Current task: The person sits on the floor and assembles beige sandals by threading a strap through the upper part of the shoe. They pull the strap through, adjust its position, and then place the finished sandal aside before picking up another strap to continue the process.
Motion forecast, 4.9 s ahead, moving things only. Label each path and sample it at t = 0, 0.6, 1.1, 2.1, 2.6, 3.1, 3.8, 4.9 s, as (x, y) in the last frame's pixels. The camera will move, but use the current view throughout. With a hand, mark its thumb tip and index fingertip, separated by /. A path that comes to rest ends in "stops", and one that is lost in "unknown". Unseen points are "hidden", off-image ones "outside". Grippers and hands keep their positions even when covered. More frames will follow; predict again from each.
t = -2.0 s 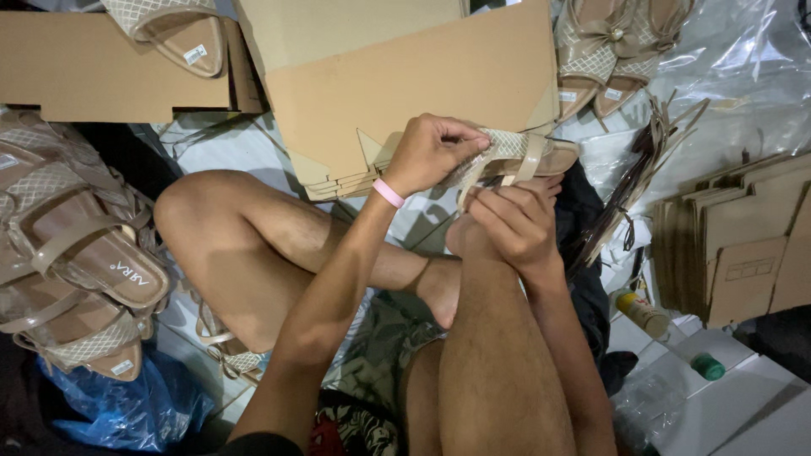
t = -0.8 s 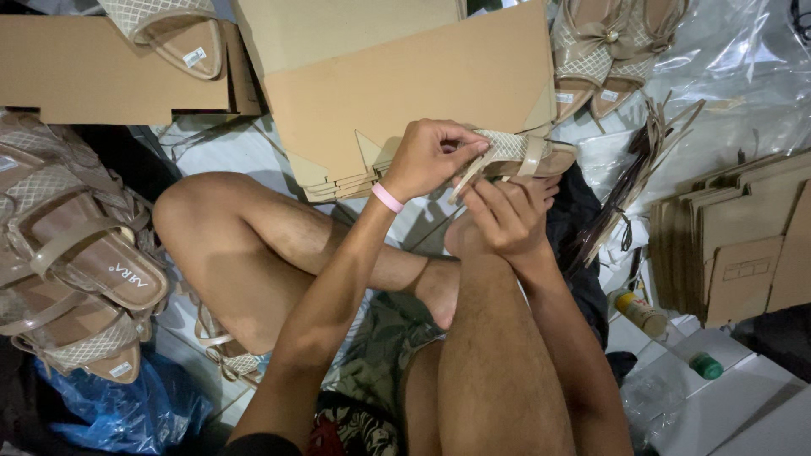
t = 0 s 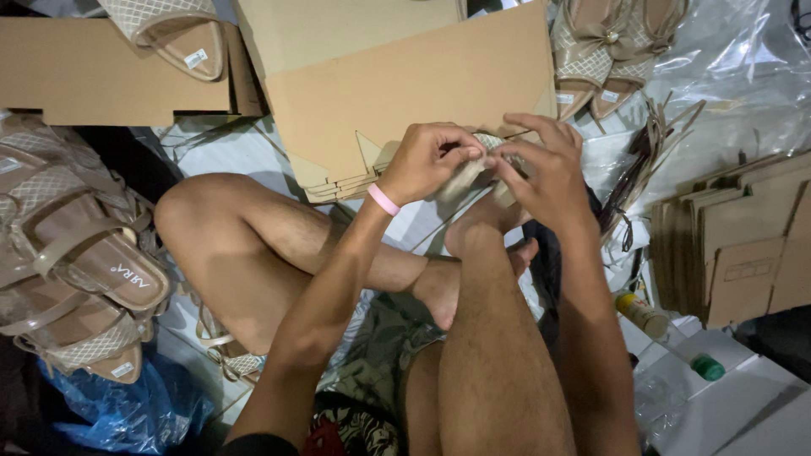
beige sandal with lattice-patterned band: (485, 162) (451, 163) (439, 155) (445, 162) (414, 161) (410, 157) (411, 153) (404, 156)
thin beige lace strap: (487, 157) (507, 182) (441, 144) (446, 179) (412, 170) (412, 164) stops
left hand: (474, 150)/(483, 147) (428, 128)/(433, 120) (433, 127)/(435, 121) (423, 148)/(423, 144) (392, 181)/(375, 157) (408, 170)/(399, 156) (403, 168)/(398, 155) (398, 170)/(398, 158)
right hand: (498, 166)/(501, 153) (554, 200)/(548, 203) (448, 150)/(452, 126) (457, 185)/(457, 184) (419, 184)/(441, 188) (431, 168)/(429, 156) (429, 168)/(421, 156) (419, 160)/(420, 153)

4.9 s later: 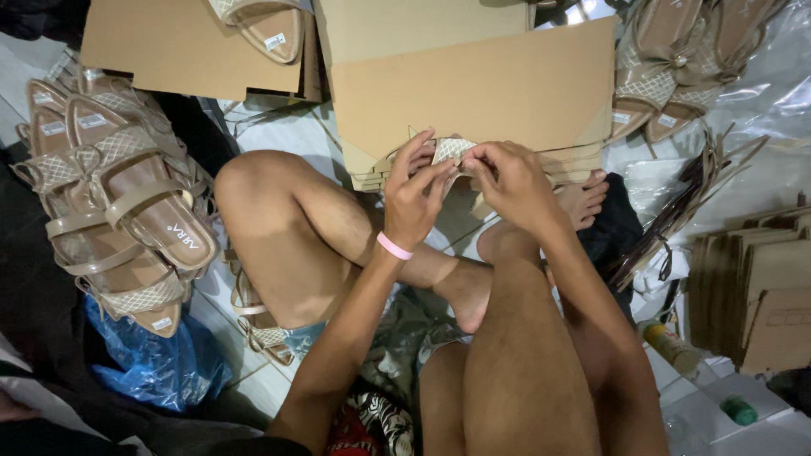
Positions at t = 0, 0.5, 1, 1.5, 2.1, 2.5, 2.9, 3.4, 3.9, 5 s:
right hand: (470, 164)/(472, 158) (470, 177)/(468, 164) (474, 173)/(477, 167) (464, 183)/(471, 162) (479, 176)/(475, 165) (470, 173)/(473, 169) (468, 177)/(470, 167) (462, 180)/(465, 174) (465, 182)/(475, 179) (452, 172)/(461, 166)

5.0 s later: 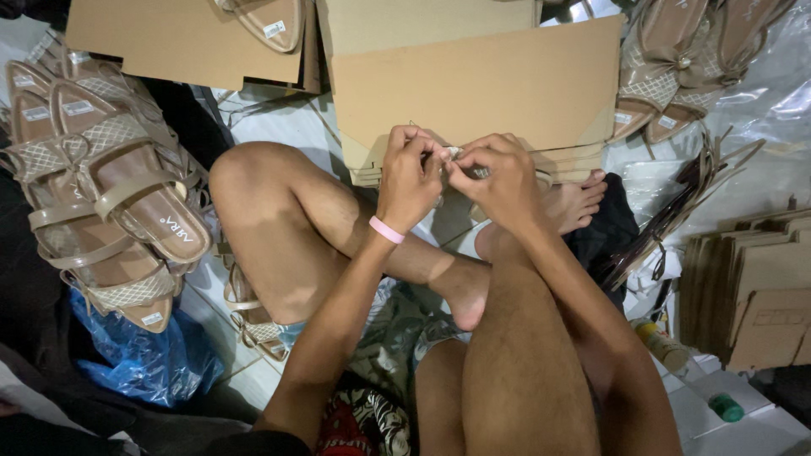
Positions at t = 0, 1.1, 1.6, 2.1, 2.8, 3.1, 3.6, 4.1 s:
beige sandal with lattice-patterned band: (459, 162) (538, 173) (539, 174) (535, 174) (539, 175) (544, 167) (549, 181) (547, 178)
thin beige lace strap: (451, 156) (526, 192) (523, 186) (523, 188) (526, 188) (556, 192) (568, 214) (589, 215)
left hand: (439, 156)/(438, 154) (512, 195)/(511, 153) (513, 179)/(517, 169) (514, 172)/(518, 167) (522, 171)/(518, 160) (519, 185)/(522, 143) (508, 187)/(515, 149) (506, 184)/(518, 147)
right hand: (452, 169)/(461, 163) (541, 198)/(546, 191) (533, 191)/(537, 187) (529, 193)/(534, 190) (532, 193)/(538, 192) (556, 211)/(567, 198) (592, 247)/(600, 235) (639, 230)/(642, 212)

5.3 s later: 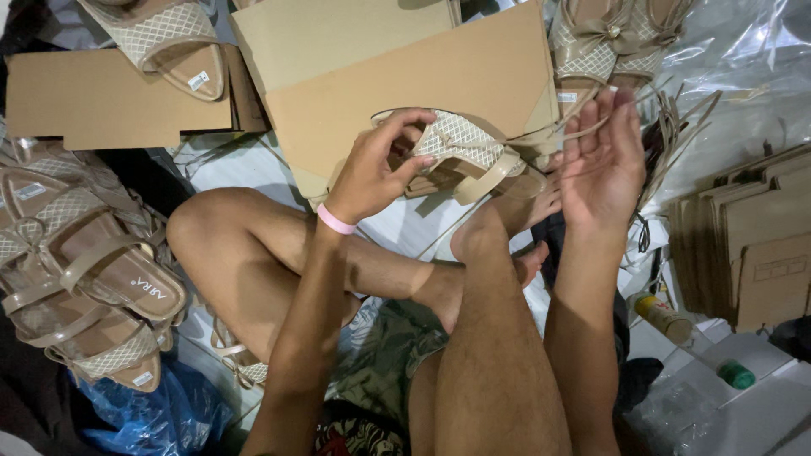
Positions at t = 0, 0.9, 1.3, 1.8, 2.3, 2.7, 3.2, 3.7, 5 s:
beige sandal with lattice-patterned band: (466, 155) (464, 149) (464, 162) (459, 169) (456, 168) (454, 165) (455, 157) (459, 154) (446, 158)
thin beige lace strap: (558, 136) (546, 126) (536, 152) (545, 163) (561, 141) (569, 152) (557, 133) (545, 136) (452, 169)
left hand: (431, 162)/(433, 118) (430, 162)/(429, 121) (433, 157)/(427, 129) (421, 167)/(419, 139) (420, 170)/(420, 145) (411, 160)/(413, 135) (418, 157)/(416, 126) (444, 121)/(435, 95) (438, 172)/(436, 151)
right hand: (629, 109)/(625, 85) (641, 84)/(637, 49) (627, 87)/(603, 67) (636, 126)/(635, 111) (644, 127)/(637, 112) (653, 136)/(637, 130) (660, 116)/(645, 85) (612, 106)/(616, 64) (463, 173)/(467, 159)

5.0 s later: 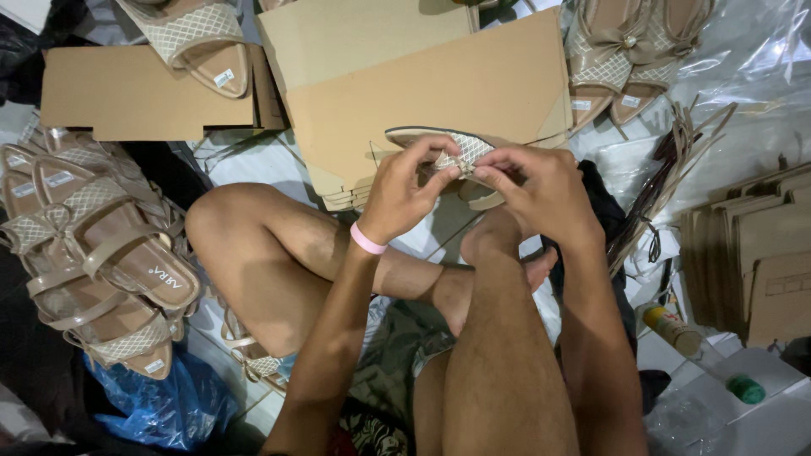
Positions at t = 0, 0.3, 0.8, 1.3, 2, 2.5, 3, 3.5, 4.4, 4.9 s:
beige sandal with lattice-patterned band: (464, 157) (466, 154) (464, 155) (461, 158) (460, 154) (457, 156) (441, 194) (438, 197) (423, 200) (413, 207)
thin beige lace strap: (469, 168) (468, 164) (467, 163) (462, 159) (468, 153) (495, 151) (473, 166) (475, 183) (425, 194) (405, 204)
left hand: (456, 171)/(454, 150) (450, 160)/(459, 147) (454, 157)/(455, 147) (449, 166)/(454, 152) (448, 160)/(454, 144) (429, 159)/(432, 146) (411, 187)/(420, 176) (407, 193)/(408, 175) (398, 205)/(404, 188) (377, 229)/(390, 210)
right hand: (480, 172)/(484, 159) (483, 165)/(485, 152) (481, 158)/(487, 136) (472, 159)/(478, 134) (472, 148)/(491, 102) (494, 164)/(506, 120) (486, 151)/(493, 174) (492, 177)/(509, 138) (440, 193)/(450, 197) (420, 223)/(413, 188)

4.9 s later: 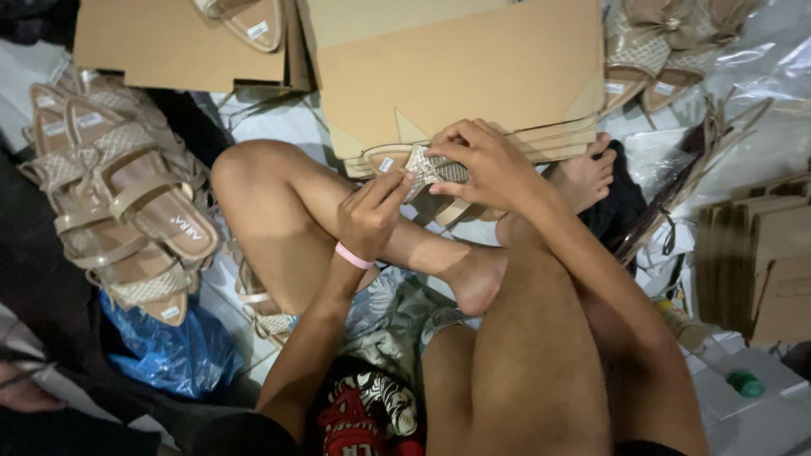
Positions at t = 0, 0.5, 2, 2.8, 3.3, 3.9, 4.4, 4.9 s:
beige sandal with lattice-patterned band: (431, 175) (427, 191) (436, 177) (425, 173) (420, 179) (423, 176) stops
thin beige lace strap: (423, 171) (434, 178) (445, 175) (432, 180) (426, 180) (428, 179) stops
left hand: (394, 194)/(408, 175) (395, 212)/(393, 193) (404, 210)/(404, 201) (412, 217)/(422, 209) (406, 211)/(416, 197) (420, 196)/(416, 196) (425, 189)/(423, 186) (425, 181)/(421, 182)
right hand: (437, 191)/(433, 155) (453, 196)/(447, 157) (455, 184)/(457, 164) (435, 188)/(424, 164) (436, 183)/(430, 168) (438, 176)/(435, 163) stops

